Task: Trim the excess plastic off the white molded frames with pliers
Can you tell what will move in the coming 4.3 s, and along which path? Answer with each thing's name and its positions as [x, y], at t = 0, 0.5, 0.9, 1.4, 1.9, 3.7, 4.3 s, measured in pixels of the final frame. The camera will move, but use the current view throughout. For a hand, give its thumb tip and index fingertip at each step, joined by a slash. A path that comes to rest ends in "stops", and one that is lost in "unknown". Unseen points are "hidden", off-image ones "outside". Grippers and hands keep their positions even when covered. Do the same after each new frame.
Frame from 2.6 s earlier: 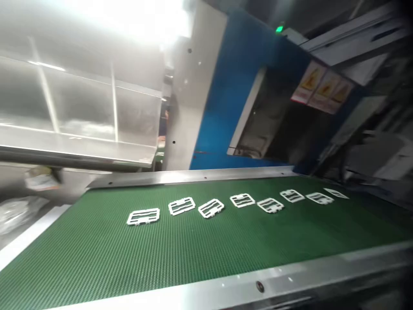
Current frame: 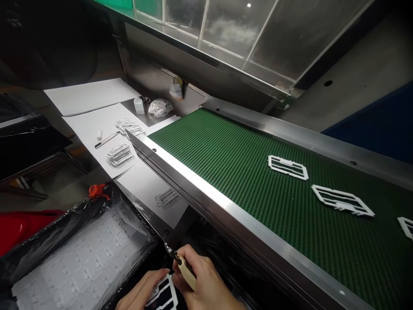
beige-handled cutting pliers: [182, 266] [181, 283] [171, 284] [201, 295] [195, 309] [211, 297] outside
right hand: [177, 283]/[177, 272] [179, 305]/[175, 292] outside/[170, 301] outside/[201, 304] outside/[199, 299] [214, 305]/[208, 289] outside/[196, 296]

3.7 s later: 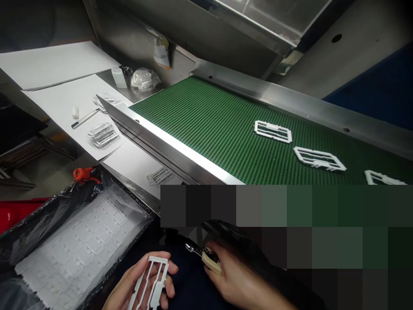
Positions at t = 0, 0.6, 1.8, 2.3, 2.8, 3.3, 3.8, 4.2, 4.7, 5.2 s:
white molded plastic frame: [150, 284] hidden [158, 288] [158, 277] [157, 267] [157, 257] [176, 247] [177, 275] [178, 280] [177, 281]
beige-handled cutting pliers: [205, 257] [193, 271] [189, 271] [187, 270] [193, 263] [198, 255] [212, 265] [204, 276] [202, 274] [201, 273]
right hand: [208, 263]/[203, 251] [207, 285]/[191, 258] [202, 280]/[191, 259] [198, 271]/[191, 258] [191, 266]/[195, 274] [210, 271]/[201, 236] [222, 281]/[214, 245] [219, 288]/[207, 250] [214, 283]/[204, 251] [213, 280]/[203, 252]

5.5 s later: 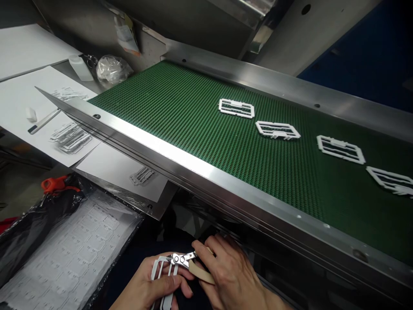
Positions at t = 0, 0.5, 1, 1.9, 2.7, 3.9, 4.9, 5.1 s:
white molded plastic frame: [165, 279] [165, 279] [164, 278] [162, 259] [159, 281] [162, 283] [148, 265] [147, 264]
beige-handled cutting pliers: [191, 264] [191, 263] [190, 261] [195, 250] [190, 259] [190, 258] [188, 267] [184, 273]
left hand: [189, 271]/[193, 276] [190, 272]/[194, 275] [188, 271]/[193, 273] [179, 259]/[180, 238] [172, 276]/[190, 264] [177, 275]/[193, 266] [153, 225]/[170, 224] [151, 225]/[167, 223]
right hand: [203, 267]/[191, 243] [202, 267]/[191, 247] [202, 265]/[192, 251] [186, 264]/[189, 259] [202, 262]/[192, 250] [206, 261]/[199, 256] [177, 286]/[178, 271] [175, 291]/[175, 274]

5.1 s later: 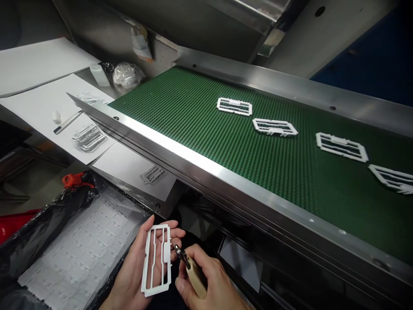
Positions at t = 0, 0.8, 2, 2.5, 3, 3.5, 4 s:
white molded plastic frame: [157, 259] [158, 255] [161, 270] [160, 274] [158, 275] [162, 270] [161, 265]
beige-handled cutting pliers: [192, 271] [178, 283] [200, 274] [192, 258] [196, 258] [192, 269] [190, 272]
left hand: [161, 222]/[176, 222] [156, 221]/[170, 218] [165, 221]/[162, 243] [171, 228]/[166, 252] [177, 230]/[170, 251] [157, 230]/[158, 245] [157, 232]/[159, 248]
right hand: [183, 288]/[183, 271] [171, 281]/[174, 273] [185, 283]/[185, 261] [199, 267]/[186, 245] [197, 262]/[196, 265] [185, 296]/[184, 272] [179, 297]/[182, 271]

